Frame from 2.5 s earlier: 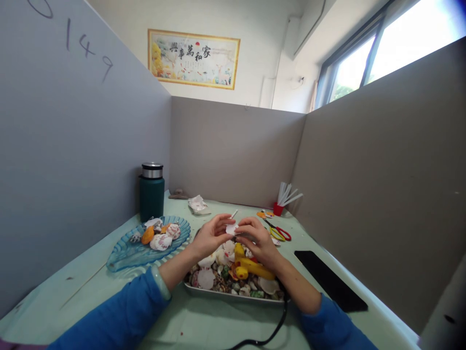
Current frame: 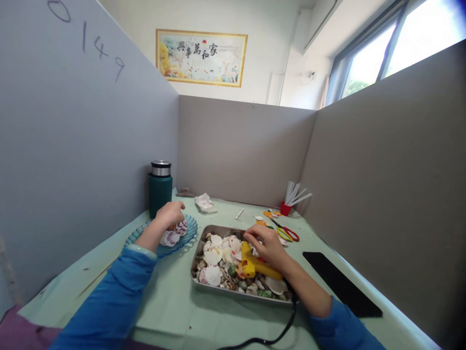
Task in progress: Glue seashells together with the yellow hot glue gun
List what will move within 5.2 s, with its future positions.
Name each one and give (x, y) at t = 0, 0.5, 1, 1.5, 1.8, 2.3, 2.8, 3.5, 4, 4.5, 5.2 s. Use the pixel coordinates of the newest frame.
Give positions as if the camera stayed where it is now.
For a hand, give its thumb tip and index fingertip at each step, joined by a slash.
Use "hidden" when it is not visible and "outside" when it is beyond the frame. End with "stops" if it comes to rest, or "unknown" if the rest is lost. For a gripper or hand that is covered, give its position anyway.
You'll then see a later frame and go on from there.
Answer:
yellow hot glue gun: (255, 265) (255, 265) (255, 265) (255, 265) (255, 265) (255, 265) (255, 265) (255, 265) (255, 265) (255, 265) (259, 243)
left hand: (182, 219)/(185, 210) (155, 220)/(154, 209) (150, 237)/(157, 228) (153, 230)/(156, 222) (153, 224)/(155, 214) (153, 228)/(158, 215) (172, 222)/(164, 217) (166, 221)/(170, 213) (157, 231)/(162, 220) unknown
right hand: (247, 235)/(247, 240) (246, 238)/(246, 242) (245, 239)/(245, 243) (245, 241)/(245, 245) (244, 241)/(245, 246) (244, 242)/(244, 246) (244, 242)/(244, 247) (244, 243)/(244, 247) (244, 244)/(245, 248) (249, 245)/(251, 247) (264, 250)/(261, 248)

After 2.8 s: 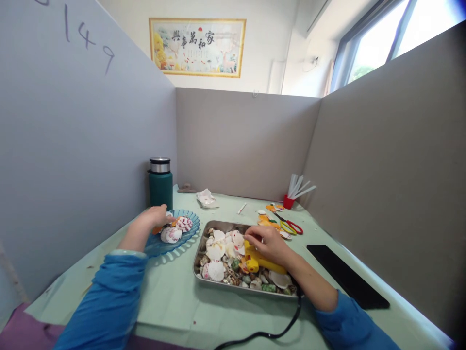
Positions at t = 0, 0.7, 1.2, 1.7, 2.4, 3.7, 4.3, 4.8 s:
yellow hot glue gun: (258, 261) (258, 261) (258, 261) (258, 261) (262, 238) (263, 214) (274, 209) (272, 210)
left hand: (173, 218)/(166, 214) (168, 218)/(171, 210) (159, 227)/(163, 217) unknown
right hand: (247, 237)/(247, 242) (247, 238)/(247, 242) (247, 238)/(247, 242) (252, 240)/(254, 241) (267, 244)/(264, 243) (260, 225)/(260, 221) (267, 220)/(263, 215) (267, 221)/(263, 216)

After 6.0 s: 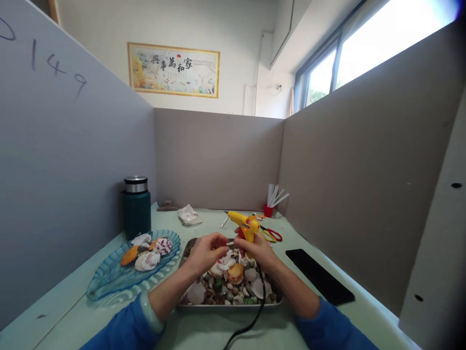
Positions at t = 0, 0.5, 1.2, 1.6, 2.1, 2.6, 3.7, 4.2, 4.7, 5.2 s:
yellow hot glue gun: (245, 223) (243, 227) (237, 245) stops
tiny white shell: (230, 243) (226, 242) (215, 233) stops
left hand: (229, 248)/(227, 243) (224, 243)/(226, 251) (217, 235)/(217, 245) (216, 234)/(217, 244) (216, 233)/(218, 239) (216, 233)/(218, 237) (218, 232)/(219, 235) stops
right hand: (235, 240)/(236, 233) (236, 240)/(236, 237) (240, 254)/(239, 253) stops

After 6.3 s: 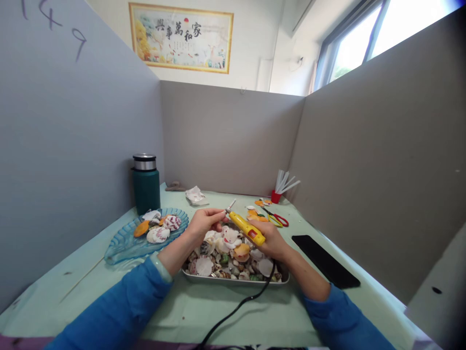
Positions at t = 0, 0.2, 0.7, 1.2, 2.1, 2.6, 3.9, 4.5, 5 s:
yellow hot glue gun: (248, 228) (248, 227) (252, 237) (250, 252) stops
left hand: (227, 213)/(228, 215) (227, 212)/(228, 215) (226, 210)/(226, 213) (227, 212)/(228, 216) (226, 223)/(227, 226) (226, 227)/(228, 226) (226, 214)/(227, 214) (231, 219)/(231, 216) (232, 221)/(230, 219)
right hand: (249, 237)/(245, 234) (248, 234)/(246, 232) (253, 249)/(258, 241) (232, 234)/(230, 224) (248, 208)/(247, 207) (245, 211)/(246, 212) (239, 223)/(233, 221) (235, 219)/(235, 215) (234, 221)/(236, 216)

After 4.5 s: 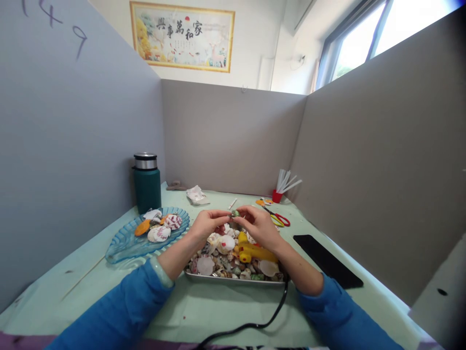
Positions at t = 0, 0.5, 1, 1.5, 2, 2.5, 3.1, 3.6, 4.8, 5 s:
right hand: (236, 219)/(237, 215) (235, 221)/(237, 216) (236, 223)/(235, 216) (237, 220)/(235, 214) (238, 219)/(233, 210) (241, 218)/(239, 213) (242, 221)/(237, 222) (241, 222)/(236, 222) (239, 222)/(239, 223) (238, 224)/(239, 226)

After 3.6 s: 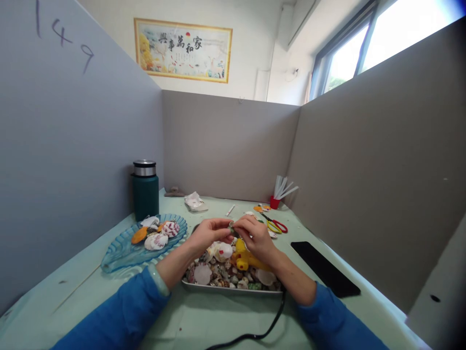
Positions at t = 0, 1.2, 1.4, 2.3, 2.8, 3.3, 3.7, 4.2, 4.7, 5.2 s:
yellow hot glue gun: (248, 259) (248, 259) (248, 259) (248, 259) (248, 259) (248, 231) (252, 208) (253, 215) (246, 222) (247, 222)
tiny white shell: hidden (230, 221) (229, 224) (227, 225) (220, 218) stops
small green snail shell: (232, 228) (231, 228) (230, 228) (228, 227) (222, 221) stops
left hand: (233, 232)/(236, 225) (233, 233)/(233, 221) (233, 230)/(234, 222) (229, 232)/(233, 223) (223, 226)/(224, 217) (220, 224)/(219, 214) (221, 224)/(220, 215) (222, 224)/(217, 218) (221, 218)/(221, 214) (221, 217)/(222, 214)
right hand: (238, 229)/(233, 229) (236, 229)/(237, 230) (235, 232)/(236, 234) (232, 233)/(235, 234) (248, 267)/(245, 248) (253, 237)/(248, 218) (255, 213)/(252, 219) (250, 225)/(246, 227) (243, 234)/(242, 237) (244, 233)/(242, 237)

